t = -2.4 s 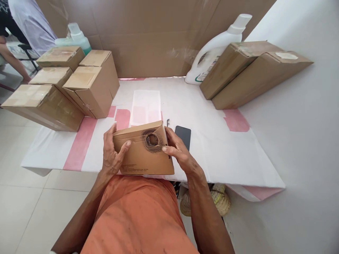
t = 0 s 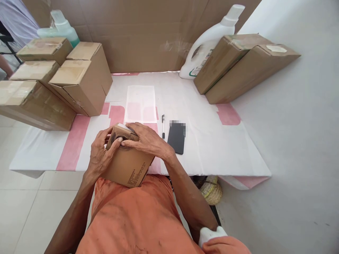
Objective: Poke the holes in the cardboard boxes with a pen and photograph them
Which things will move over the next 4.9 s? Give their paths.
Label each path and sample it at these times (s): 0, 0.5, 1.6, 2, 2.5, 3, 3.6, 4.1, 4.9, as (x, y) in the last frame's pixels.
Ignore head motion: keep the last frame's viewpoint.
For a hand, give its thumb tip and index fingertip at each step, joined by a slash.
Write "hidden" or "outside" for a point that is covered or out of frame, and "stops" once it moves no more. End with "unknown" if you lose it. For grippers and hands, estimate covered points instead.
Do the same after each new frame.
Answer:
small cardboard box with round ink-circled hole: (126, 157) (134, 156) (95, 148) (128, 148) (143, 155) (144, 156) (142, 154) (143, 155) (138, 153)
pen with black grip: (163, 126) (163, 126) (163, 126) (167, 114) (103, 147) (130, 147) (146, 147) (158, 138) (152, 115)
left hand: (121, 136)/(116, 127) (125, 142)/(121, 132) (83, 139)/(86, 136) (114, 140)/(112, 138) (130, 148)/(125, 137) (132, 150)/(126, 139) (129, 148)/(123, 139) (131, 150)/(125, 139) (125, 148)/(119, 140)
right hand: (121, 142)/(122, 130) (128, 137)/(129, 128) (163, 129)/(165, 129) (164, 116)/(166, 119) (144, 134)/(135, 133) (147, 138)/(139, 138) (151, 139)/(145, 144) (158, 130)/(151, 133) (148, 121)/(150, 125)

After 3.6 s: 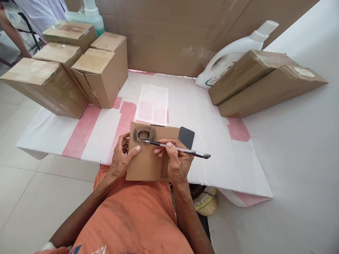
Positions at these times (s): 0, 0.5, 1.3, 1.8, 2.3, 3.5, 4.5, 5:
pen with black grip: (176, 148) (186, 141) (164, 116) (162, 119) stops
black smartphone: (186, 139) (186, 139) (186, 139) (187, 140) (188, 142) (230, 146) (134, 144) (188, 142)
left hand: (140, 146)/(133, 135) (142, 147)/(135, 136) (135, 144)/(128, 135) (134, 144)/(128, 135) (134, 145)/(128, 137) (139, 145)/(132, 137) (134, 146)/(129, 137) (133, 144)/(129, 136)
right hand: (166, 140)/(158, 144) (175, 132)/(167, 134) (157, 122)/(159, 126) (172, 140)/(183, 139) (177, 145)/(193, 147) (183, 152)/(179, 139) (146, 152)/(140, 141) (190, 141)/(183, 141)

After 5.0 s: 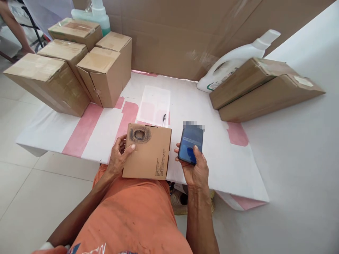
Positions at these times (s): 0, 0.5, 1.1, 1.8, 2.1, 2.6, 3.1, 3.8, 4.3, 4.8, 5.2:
small cardboard box with round ink-circled hole: (147, 152) (148, 152) (148, 151) (141, 149) (144, 144) (149, 112) (238, 126) (243, 119) (249, 109) (247, 109) (245, 110)
taped cardboard box with square hole: (48, 85) (48, 85) (48, 85) (48, 85) (48, 85) (48, 85) (48, 85) (48, 85) (48, 85) (48, 85) (69, 94)
black smartphone: (191, 144) (186, 146) (179, 145) (183, 142) stops
left hand: (135, 144)/(130, 136) (138, 144)/(132, 137) (136, 143)/(131, 138) (117, 137)/(130, 139) (118, 138)/(128, 142) (132, 107)/(136, 106) (238, 102)/(222, 111) (243, 118)/(225, 117) (240, 112)/(226, 114) (0, 72)/outside (43, 99)/(68, 104)
right hand: (192, 144)/(185, 143) (186, 146)/(186, 152) (180, 151)/(181, 150) (187, 150)/(165, 143) (179, 160)/(171, 127) (155, 130)/(185, 96) (242, 136)/(262, 137) (234, 130)/(251, 132) unknown

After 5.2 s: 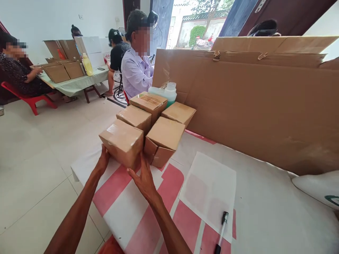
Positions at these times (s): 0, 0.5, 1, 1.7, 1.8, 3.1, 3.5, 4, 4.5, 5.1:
taped cardboard box with square hole: (122, 144) (181, 228) outside outside outside hidden hidden hidden hidden hidden
left hand: (104, 143)/(117, 146) (143, 212)/(144, 210) (163, 233)/(161, 212) (150, 235)/(158, 225) outside/(170, 248) outside outside outside unknown
right hand: (129, 169)/(139, 152) (180, 242)/(180, 223) outside/(209, 253) outside outside outside outside outside outside unknown

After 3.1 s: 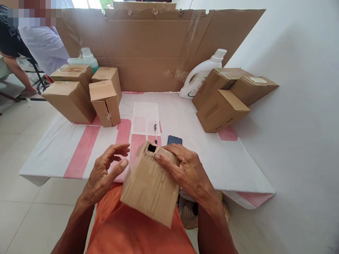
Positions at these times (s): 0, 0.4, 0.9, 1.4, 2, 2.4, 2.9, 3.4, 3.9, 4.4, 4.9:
taped cardboard box with square hole: (152, 185) (146, 193) (152, 203) (149, 204) (146, 200) (154, 201) (150, 194) (149, 192) (148, 190) (145, 190) (139, 187)
black smartphone: (175, 143) (175, 143) (175, 143) (175, 143) (175, 143) (175, 143) (175, 143) (175, 143) (174, 148) (175, 149) (182, 138)
left hand: (126, 159)/(130, 148) (138, 167)/(139, 146) (142, 171)/(145, 157) (137, 171)/(147, 166) (131, 165)/(140, 164) (138, 170)/(143, 159) (132, 167)/(137, 156) (131, 162)/(136, 153) (129, 159)/(134, 151) (127, 160)/(132, 151) (122, 158)/(126, 152)
right hand: (155, 151)/(155, 156) (147, 161)/(149, 160) (150, 165)/(149, 171) (148, 171)/(145, 174) (137, 171)/(141, 172) (146, 169)/(146, 170) (184, 147)/(176, 154) (177, 154)/(174, 158) (159, 153)/(170, 150) (167, 157)/(179, 153) (166, 142)/(173, 141)

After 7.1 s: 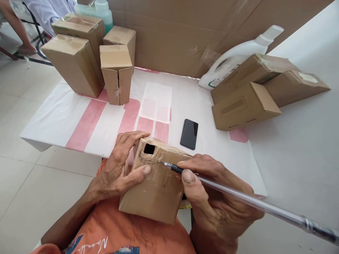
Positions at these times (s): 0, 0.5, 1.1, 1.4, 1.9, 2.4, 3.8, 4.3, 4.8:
taped cardboard box with square hole: (154, 182) (152, 177) (152, 175) (154, 175) (154, 175) (154, 174) (131, 185) (133, 184) (135, 182)
pen with black grip: (249, 200) (206, 123) (174, 133) (174, 133) (174, 133) (174, 133) hidden hidden hidden
black smartphone: (189, 134) (189, 134) (189, 134) (194, 133) (192, 132) (205, 142) (180, 174) (184, 173) (189, 174)
left hand: (150, 165)/(150, 136) (144, 159)/(145, 133) (149, 153)/(144, 130) (152, 155)/(145, 130) (149, 153)/(146, 130) (145, 152)/(145, 130) (142, 152)/(143, 140) (144, 150)/(144, 134) (145, 148)/(144, 134)
right hand: (181, 169)/(178, 169) (188, 121)/(185, 131) (194, 137)/(211, 137) (187, 138)/(197, 142) (181, 138)/(196, 138) (197, 145)/(196, 144) (169, 216)/(152, 162) (173, 212)/(158, 156) (178, 213)/(161, 150)

